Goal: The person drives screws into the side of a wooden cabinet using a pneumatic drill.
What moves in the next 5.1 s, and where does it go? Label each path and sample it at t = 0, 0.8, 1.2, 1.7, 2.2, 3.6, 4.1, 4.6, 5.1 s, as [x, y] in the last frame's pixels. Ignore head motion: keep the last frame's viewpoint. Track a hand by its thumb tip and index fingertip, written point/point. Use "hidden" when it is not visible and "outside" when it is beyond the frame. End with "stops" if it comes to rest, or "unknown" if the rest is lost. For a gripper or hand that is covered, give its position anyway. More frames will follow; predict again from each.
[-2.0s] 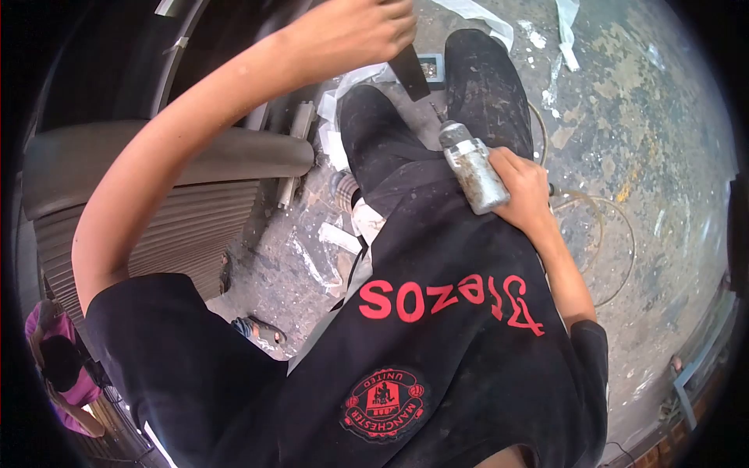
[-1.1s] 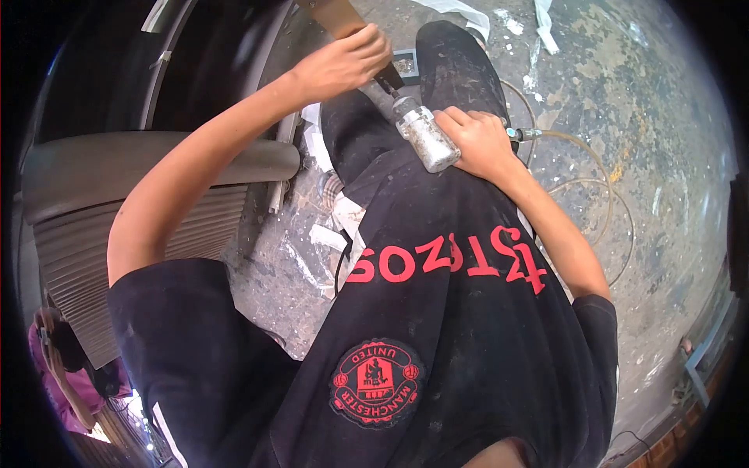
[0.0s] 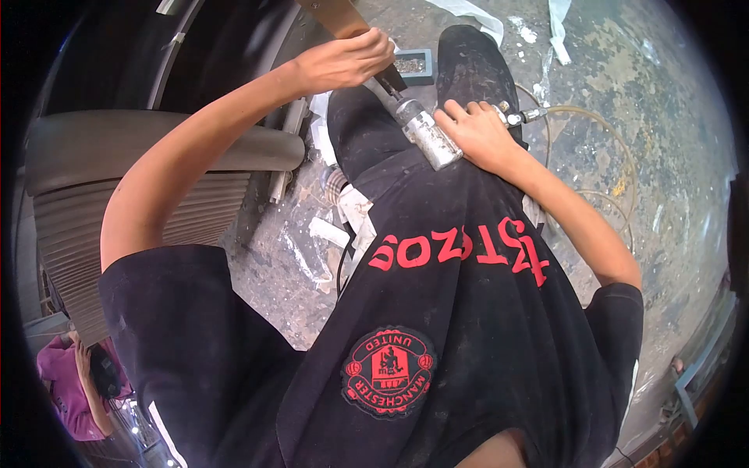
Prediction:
silver pneumatic drill: [428, 135] [428, 134] [448, 139] [441, 94] [396, 88] hidden hidden hidden hidden
brown cabinet door: [342, 20] [355, 24] outside outside outside hidden outside outside outside
left hand: [355, 57]/[393, 44] [355, 51]/[394, 41] [368, 72]/[387, 50] [368, 14]/[325, 34] [365, 1]/[329, 23] unknown
right hand: [455, 133]/[444, 117] [454, 131]/[443, 116] [477, 159]/[462, 123] [446, 116]/[453, 90] [398, 103]/[414, 88] unknown

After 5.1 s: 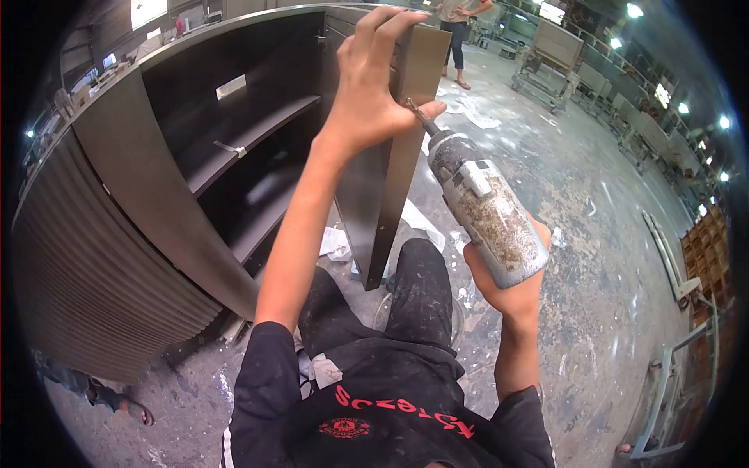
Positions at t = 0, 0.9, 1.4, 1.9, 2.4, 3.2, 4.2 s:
silver pneumatic drill: [486, 208] [478, 213] [479, 214] [468, 213] [465, 216] [468, 218] [408, 306]
brown cabinet door: [380, 158] [382, 143] [388, 144] [386, 144] [386, 146] [389, 141] [391, 201]
left hand: [442, 109]/[428, 11] [385, 28]/[408, 9] [411, 13]/[413, 19] [409, 9]/[418, 16] [407, 7]/[411, 21] [402, 6]/[409, 22] [436, 133]/[416, 38]
right hand: [466, 239]/[479, 201] [458, 238]/[480, 219] [470, 243]/[481, 203] [449, 237]/[473, 219] [453, 240]/[469, 209] [450, 246]/[470, 204] [403, 311]/[413, 299]

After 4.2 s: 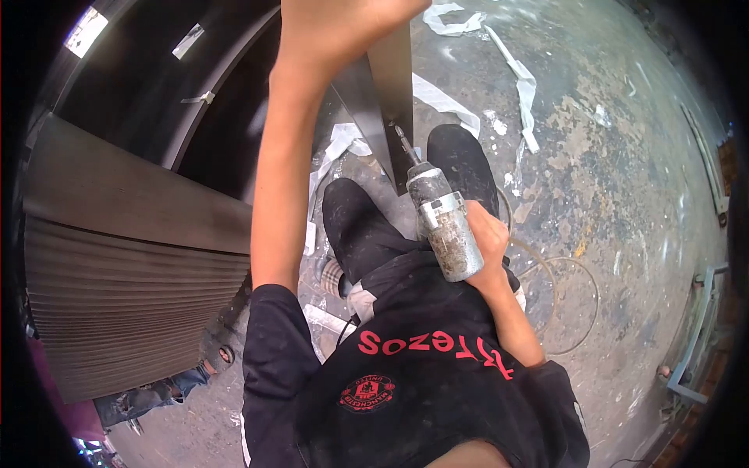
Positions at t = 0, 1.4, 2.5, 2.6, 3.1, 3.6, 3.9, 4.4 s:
silver pneumatic drill: [445, 222] [449, 212] [444, 217] [443, 217] [453, 228] [448, 229] [446, 230] [452, 238]
brown cabinet door: [380, 88] [386, 93] [385, 95] [385, 95] [384, 91] [381, 91] [366, 95] [366, 95]
right hand: [440, 230]/[450, 213] [440, 230]/[447, 207] [434, 231]/[442, 207] [435, 233]/[442, 208] [446, 237]/[453, 212] [442, 239]/[453, 221] [444, 238]/[455, 221] [452, 247]/[464, 230]

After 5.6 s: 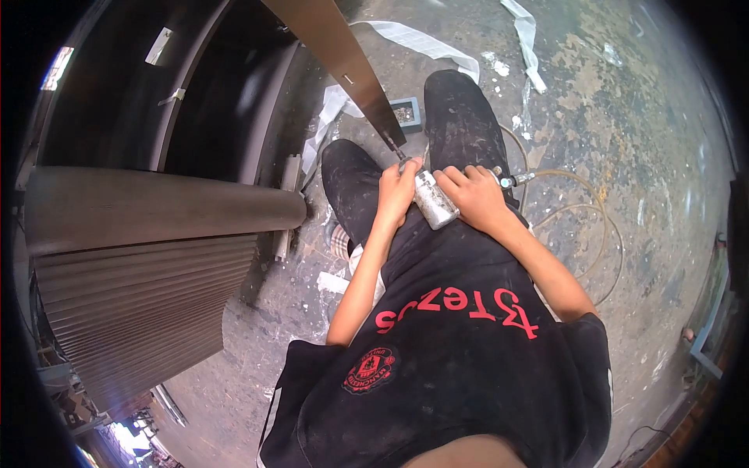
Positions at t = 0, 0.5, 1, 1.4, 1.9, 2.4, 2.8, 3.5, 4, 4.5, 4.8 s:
brown cabinet door: [336, 53] [336, 53] [336, 53] [336, 53] [338, 46] [310, 2] stops
left hand: [415, 160]/[420, 168] [412, 163]/[419, 167] [412, 164]/[418, 166] [391, 162]/[410, 161] [380, 142]/[395, 138] [388, 144]/[397, 141] [381, 144]/[395, 142] stops

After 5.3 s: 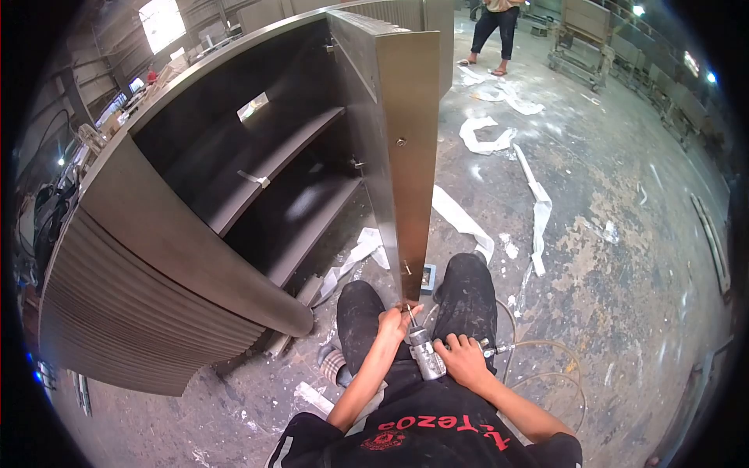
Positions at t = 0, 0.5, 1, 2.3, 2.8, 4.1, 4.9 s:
silver pneumatic drill: [426, 352] [471, 347] [464, 353] [438, 352] [436, 352] stops
brown cabinet door: [394, 164] [403, 164] [404, 164] [400, 192] stops
left hand: [399, 303]/[410, 303] [400, 304]/[408, 303] [402, 304]/[409, 301] [417, 303]/[410, 304] stops
right hand: [447, 354]/[441, 345] [476, 361]/[481, 337] [468, 361]/[475, 338] [445, 358]/[449, 337] [445, 360]/[450, 342] [439, 361]/[447, 340] [438, 362]/[446, 322]

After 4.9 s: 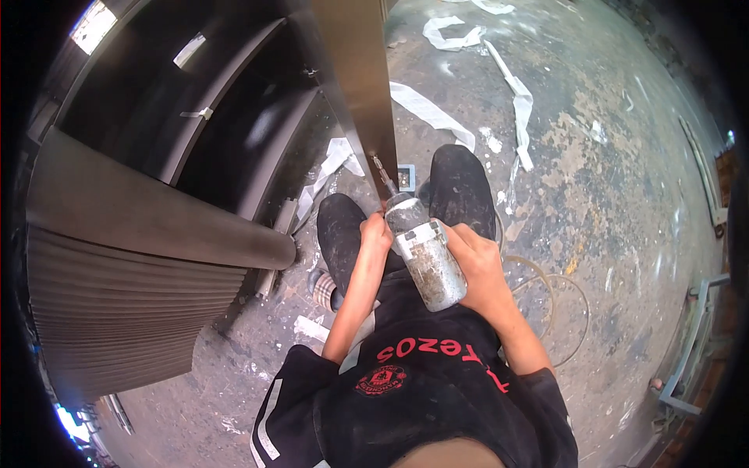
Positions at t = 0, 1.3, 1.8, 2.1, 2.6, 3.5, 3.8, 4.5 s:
silver pneumatic drill: [424, 253] [422, 263] [421, 260] [424, 275] [434, 294] [423, 272] [422, 269] [419, 264]
brown cabinet door: [355, 82] [329, 85] [359, 89] [359, 89] [359, 89] [319, 69] [313, 68] [319, 68]
small metal screw: [373, 156] [373, 156] [368, 163] [375, 166] [387, 174] [378, 164] stops
left hand: [397, 206]/[391, 205] [401, 222]/[406, 215] [375, 152]/[385, 167] [383, 167]/[389, 176] [383, 213]/[397, 215] [404, 217]/[406, 210] [399, 222]/[405, 199] [405, 220]/[410, 215]
right hand: [432, 271]/[433, 221] [424, 281]/[436, 232] [417, 293]/[434, 231] [427, 292]/[438, 246] [448, 290]/[451, 264] [436, 277]/[445, 248] [439, 269]/[439, 241] [434, 266]/[437, 238]

